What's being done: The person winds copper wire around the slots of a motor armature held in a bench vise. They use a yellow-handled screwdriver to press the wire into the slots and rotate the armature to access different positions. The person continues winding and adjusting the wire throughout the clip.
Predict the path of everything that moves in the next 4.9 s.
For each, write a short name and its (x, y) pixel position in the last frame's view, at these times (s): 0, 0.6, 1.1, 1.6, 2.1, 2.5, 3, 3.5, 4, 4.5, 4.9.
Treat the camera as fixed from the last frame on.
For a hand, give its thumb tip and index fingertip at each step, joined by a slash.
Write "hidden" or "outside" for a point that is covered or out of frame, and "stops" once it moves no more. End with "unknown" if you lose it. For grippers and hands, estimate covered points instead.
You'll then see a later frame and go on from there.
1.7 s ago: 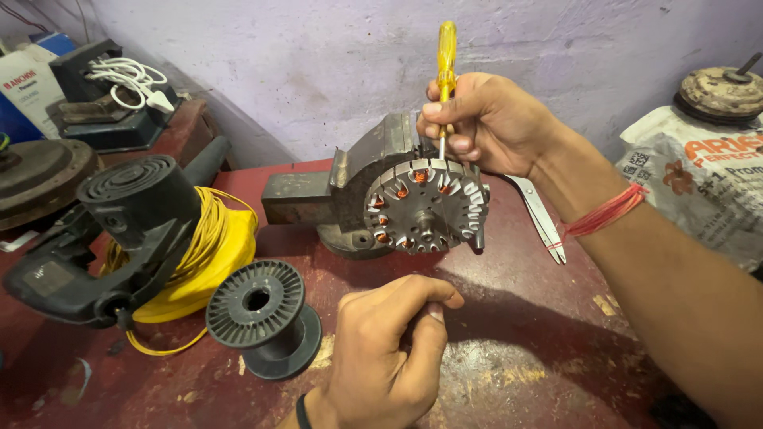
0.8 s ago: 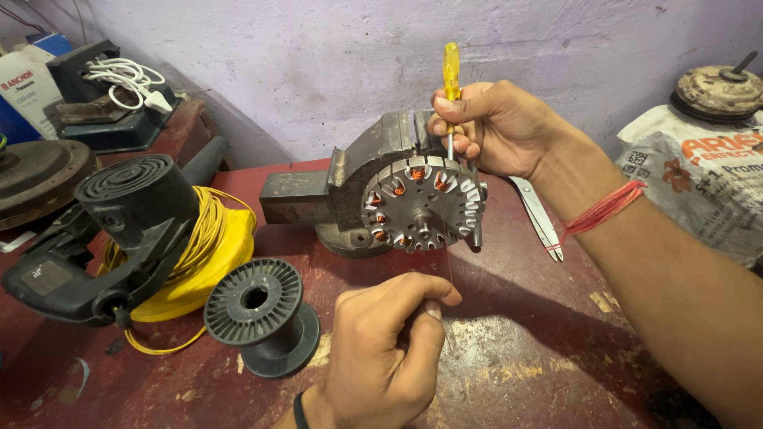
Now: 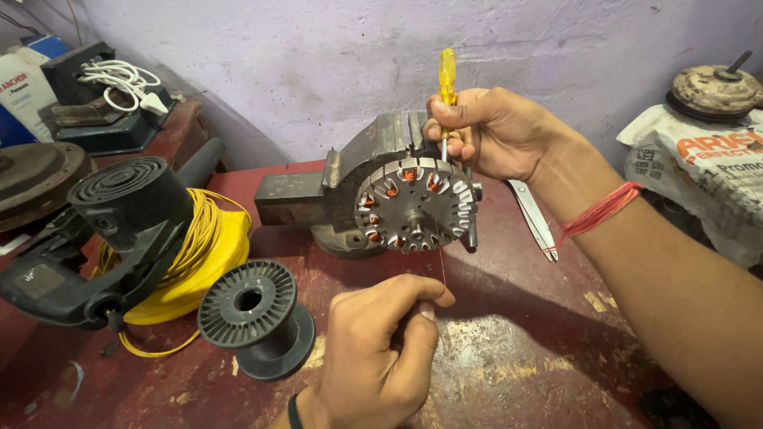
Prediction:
yellow-handled screwdriver: (447, 102) (483, 65) (525, 173) (513, 232) (509, 229) (505, 226) (496, 218) stops
thin copper wire: (442, 267) (445, 262) (452, 265) (443, 266) (448, 245) (447, 239) (448, 219) (452, 217) (455, 215) (455, 213) (447, 215)
left hand: (423, 307)/(439, 301) (429, 302)/(445, 294) (447, 317)/(459, 307) (451, 315)/(461, 307) (459, 313)/(470, 302) (436, 268)/(447, 266) (439, 267)/(437, 263) (432, 258)/(436, 255) (434, 256)/(440, 258) (436, 254)/(441, 256) (431, 248)/(433, 234)
right hand: (440, 100)/(439, 114) (459, 63)/(461, 70) (512, 183)/(525, 182) (512, 225)/(527, 230) (433, 217)/(432, 199) (432, 223)/(434, 207) (462, 195)/(465, 191) (469, 180)/(478, 169) (467, 185)/(464, 172) (467, 189)/(462, 171) (453, 183)/(458, 157)

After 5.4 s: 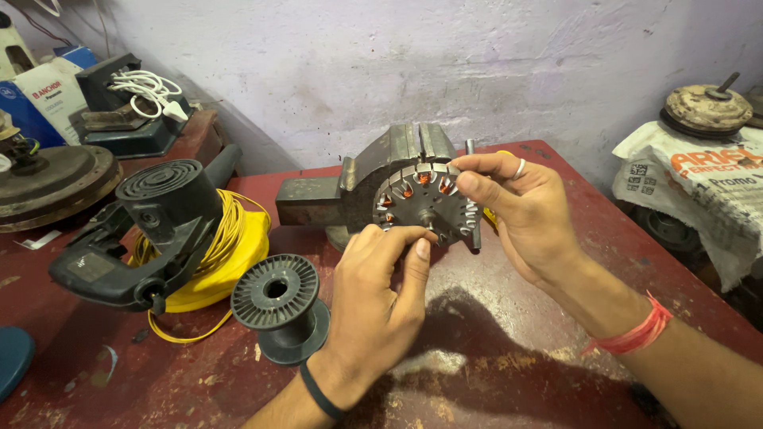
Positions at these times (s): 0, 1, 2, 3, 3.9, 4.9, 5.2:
thin copper wire: (440, 214) hidden hidden (456, 248) (440, 236) (439, 253) (435, 253)
left hand: (425, 244)/(427, 240) (443, 266)/(450, 184) (443, 272)/(444, 188) (465, 290)/(460, 277) (424, 280)/(436, 277) (439, 298)/(439, 287) (431, 197)/(437, 185)
right hand: (468, 180)/(457, 169) (466, 203)/(458, 164) (467, 188)/(454, 170) (455, 201)/(441, 174) (456, 198)/(450, 171) (427, 224)/(432, 207) (434, 218)/(438, 204)

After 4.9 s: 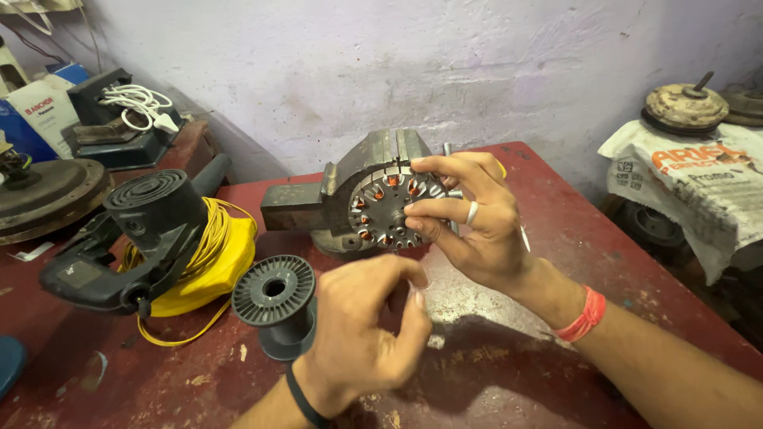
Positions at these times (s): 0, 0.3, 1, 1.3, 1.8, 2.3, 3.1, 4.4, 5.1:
thin copper wire: (416, 253) (412, 253) (403, 253) (393, 265) (402, 265) (405, 255) stops
black plastic spool: (278, 305) (278, 305) (278, 305) (278, 305) (278, 305) (283, 302) (268, 292) (279, 301) (216, 293)
left hand: (415, 295)/(415, 285) (407, 199)/(413, 187) (422, 202)/(443, 168) (421, 204)/(439, 172) (352, 221)/(311, 210) (305, 290)/(304, 246) (293, 283)/(275, 247) (325, 271)/(264, 256) (354, 263)/(336, 246)
right hand: (405, 225)/(409, 209) (413, 219)/(417, 206) (405, 263)/(410, 258) (398, 352)/(377, 342) (390, 360)/(371, 361) (395, 334)/(381, 340) (400, 333)/(383, 339) (401, 339)/(385, 343) (404, 342)/(388, 349)

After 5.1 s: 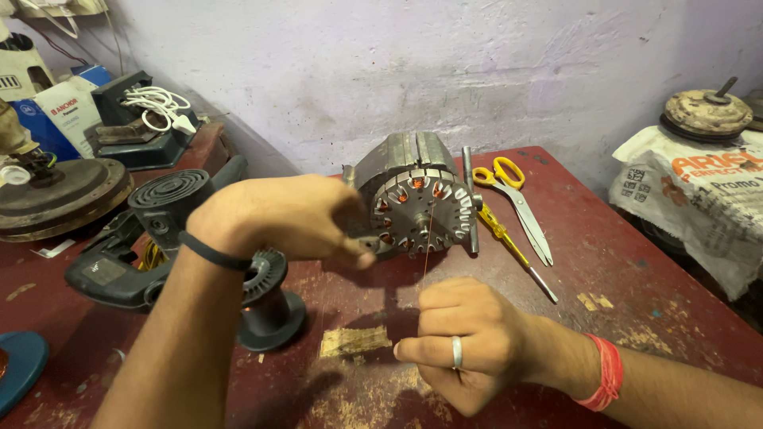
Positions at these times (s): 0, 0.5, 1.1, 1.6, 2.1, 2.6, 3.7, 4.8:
thin copper wire: (427, 257) (422, 285) (433, 236) (443, 194) hidden hidden (429, 240) (419, 266)
left hand: (371, 267)/(352, 249) (453, 256)/(391, 266) (439, 304)/(408, 321) (453, 144)/(484, 128) (446, 119)/(470, 146) (450, 119)/(468, 151) (433, 128)/(454, 185) (443, 217)/(438, 186)
right hand: (423, 348)/(407, 354) (422, 360)/(403, 363) (440, 215)/(440, 197) (444, 208)/(445, 199) (452, 213)/(487, 198) (431, 220)/(433, 203) (435, 251)/(443, 253) (413, 313)/(423, 315)

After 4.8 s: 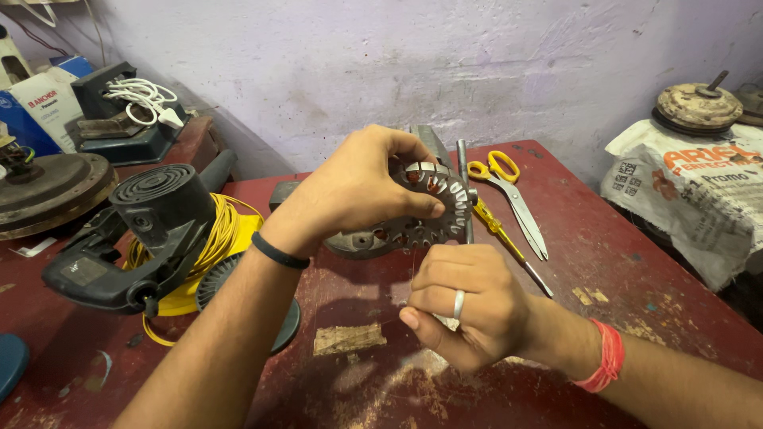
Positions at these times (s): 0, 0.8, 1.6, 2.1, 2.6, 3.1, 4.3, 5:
thin copper wire: (414, 262) (411, 261) (406, 261) (412, 261) (418, 204) (432, 200) (420, 233) (399, 259)
left hand: (438, 212)/(432, 180) (439, 206)/(435, 179) (424, 197)/(426, 175) (436, 198)/(436, 173) (402, 176)/(431, 157) (401, 161)/(432, 173) (425, 196)/(420, 188) (406, 193)/(384, 159)
right hand: (408, 309)/(419, 311) (404, 342)/(415, 344) (403, 333)/(409, 330) (408, 348)/(419, 350) (429, 238)/(417, 217) (443, 209)/(440, 199) (406, 286)/(406, 286) (399, 356)/(391, 357)

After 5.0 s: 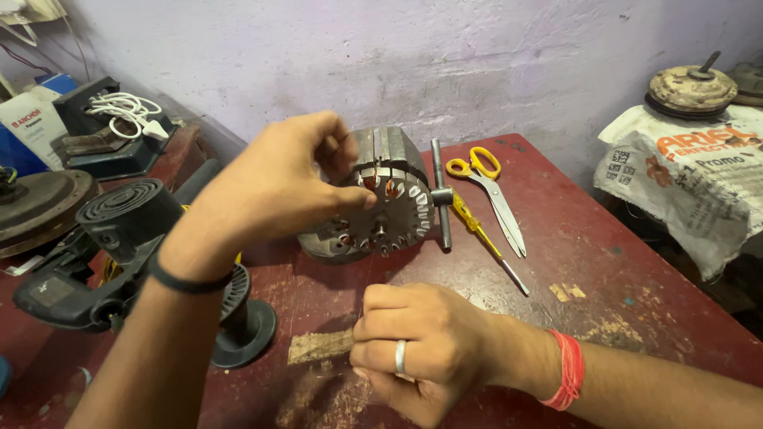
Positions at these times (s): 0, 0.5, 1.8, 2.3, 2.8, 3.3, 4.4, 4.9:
thin copper wire: (371, 262) (355, 305) hidden hidden (385, 229) (385, 262) (393, 228) (393, 242)
left hand: (378, 196)/(355, 162) (363, 258)/(354, 257) (403, 120)/(432, 149) (400, 113)/(437, 159) (400, 123)/(426, 168) (398, 144)/(400, 175) (392, 126)/(404, 174) (385, 143)/(400, 173)
right hand: (373, 360)/(363, 362) (381, 376)/(361, 366) (399, 213)/(417, 198) (387, 227)/(385, 207) (390, 240)/(394, 235) (393, 251)/(398, 252) (383, 289)/(402, 294) (389, 299)/(406, 308)

